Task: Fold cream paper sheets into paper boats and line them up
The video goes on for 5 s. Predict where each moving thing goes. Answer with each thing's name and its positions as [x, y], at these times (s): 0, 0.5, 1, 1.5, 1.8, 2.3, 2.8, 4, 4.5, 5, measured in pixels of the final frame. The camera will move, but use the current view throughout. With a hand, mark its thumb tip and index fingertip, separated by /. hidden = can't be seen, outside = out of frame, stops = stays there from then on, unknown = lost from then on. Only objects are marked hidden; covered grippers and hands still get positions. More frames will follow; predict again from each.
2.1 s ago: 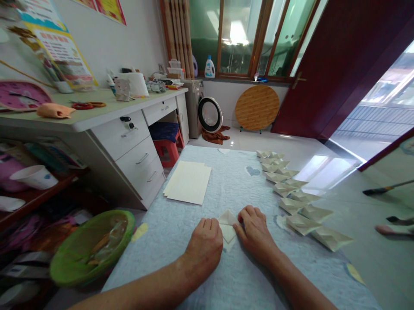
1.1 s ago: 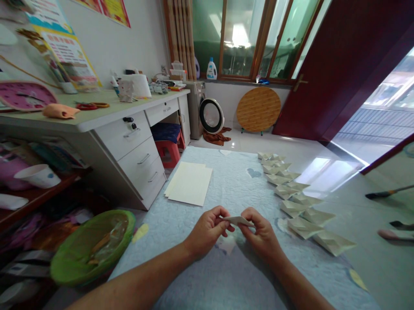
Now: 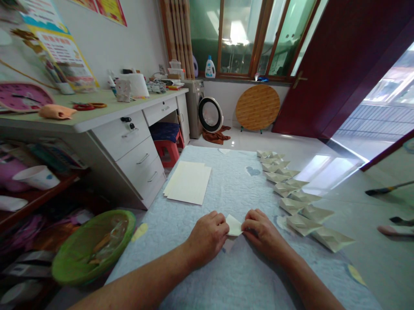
left hand: [226, 234]/[226, 237] [224, 226]/[223, 232] [223, 224]/[220, 228] [222, 223]/[221, 228] [223, 224]/[221, 227] [223, 225]/[222, 225] [229, 239]/[232, 233] [218, 244]/[217, 246] [219, 243]/[217, 245] [218, 238]/[219, 241]
right hand: [245, 229]/[242, 235] [241, 224]/[241, 231] [241, 223]/[242, 228] [243, 222]/[244, 228] [243, 222]/[244, 227] [243, 222]/[244, 228] [243, 222]/[244, 228] [246, 225]/[243, 222] [251, 221]/[242, 219] [237, 236]/[230, 240]

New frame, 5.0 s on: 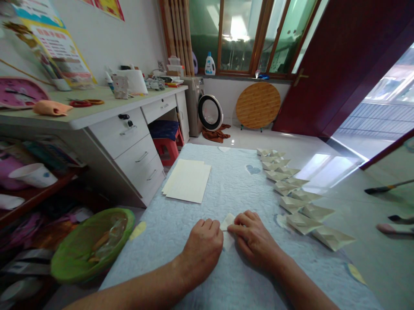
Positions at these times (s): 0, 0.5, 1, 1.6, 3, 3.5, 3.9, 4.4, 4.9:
folded cream paper: [228, 222] [230, 223] [231, 224] [232, 224] [237, 218] [238, 218] [238, 216] [239, 218] [235, 222]
left hand: [218, 236]/[218, 239] [218, 243]/[218, 244] [218, 242]/[218, 242] [228, 234]/[226, 225] [239, 230]/[238, 218] [242, 232]/[239, 219] [240, 231]/[238, 218] [241, 228]/[238, 215] [235, 224]/[235, 215]
right hand: [236, 234]/[230, 238] [241, 238]/[233, 238] [250, 235]/[245, 239] [241, 227]/[241, 228] [237, 225]/[242, 217] [237, 225]/[239, 216] [238, 224]/[239, 217] [240, 223]/[239, 215] [244, 226]/[234, 221]

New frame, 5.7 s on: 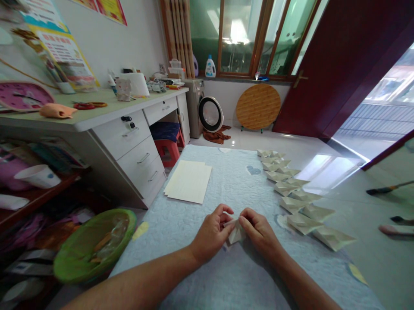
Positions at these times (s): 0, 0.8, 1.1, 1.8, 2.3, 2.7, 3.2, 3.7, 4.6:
folded cream paper: [236, 232] [236, 234] [235, 231] [234, 220] [234, 221] [233, 224] [232, 222] [233, 225] [232, 225]
left hand: [238, 224]/[234, 216] [239, 237]/[237, 217] [239, 237]/[237, 217] [237, 230]/[230, 211] [230, 230]/[235, 220] [230, 232]/[234, 225] [229, 230]/[229, 228] [227, 223]/[227, 226] [226, 220]/[224, 222]
right hand: [239, 218]/[241, 226] [238, 221]/[242, 231] [237, 222]/[240, 229] [244, 227]/[241, 217] [244, 224]/[238, 222] [245, 231]/[237, 227] [239, 226]/[236, 226] [239, 223]/[238, 225] [239, 219]/[240, 222]

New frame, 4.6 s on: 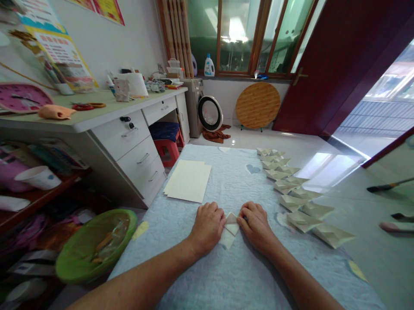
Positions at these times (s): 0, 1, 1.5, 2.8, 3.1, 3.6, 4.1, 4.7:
left hand: [226, 219]/[224, 221] [223, 220]/[224, 221] [224, 234]/[227, 230] [226, 235]/[232, 228] [225, 234]/[234, 228] [225, 223]/[226, 224] [225, 218]/[224, 222] [224, 219]/[224, 219]

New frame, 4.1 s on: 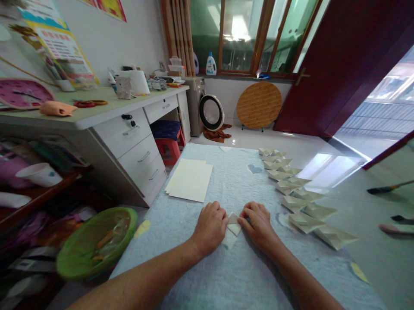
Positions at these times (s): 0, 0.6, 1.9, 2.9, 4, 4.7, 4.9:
left hand: [227, 218]/[226, 222] [225, 218]/[225, 218] [225, 234]/[225, 234] [230, 220]/[232, 221] [233, 229]/[233, 229] [232, 223]/[231, 227] [231, 220]/[229, 225]
right hand: [240, 217]/[240, 221] [240, 216]/[242, 221] [244, 217]/[242, 218] [239, 222]/[240, 220] [246, 230]/[238, 228] [242, 222]/[241, 228] [242, 220]/[242, 227]

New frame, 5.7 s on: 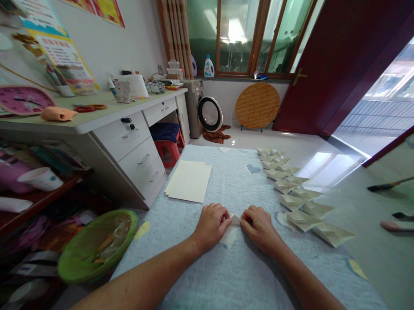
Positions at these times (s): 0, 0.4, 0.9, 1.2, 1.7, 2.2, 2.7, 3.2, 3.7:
left hand: [230, 220]/[228, 222] [230, 220]/[227, 224] [229, 218]/[226, 222] [229, 218]/[226, 221] [233, 228]/[237, 223] [228, 233]/[235, 224] [226, 235]/[226, 234] [224, 235]/[224, 237] [223, 233]/[224, 236]

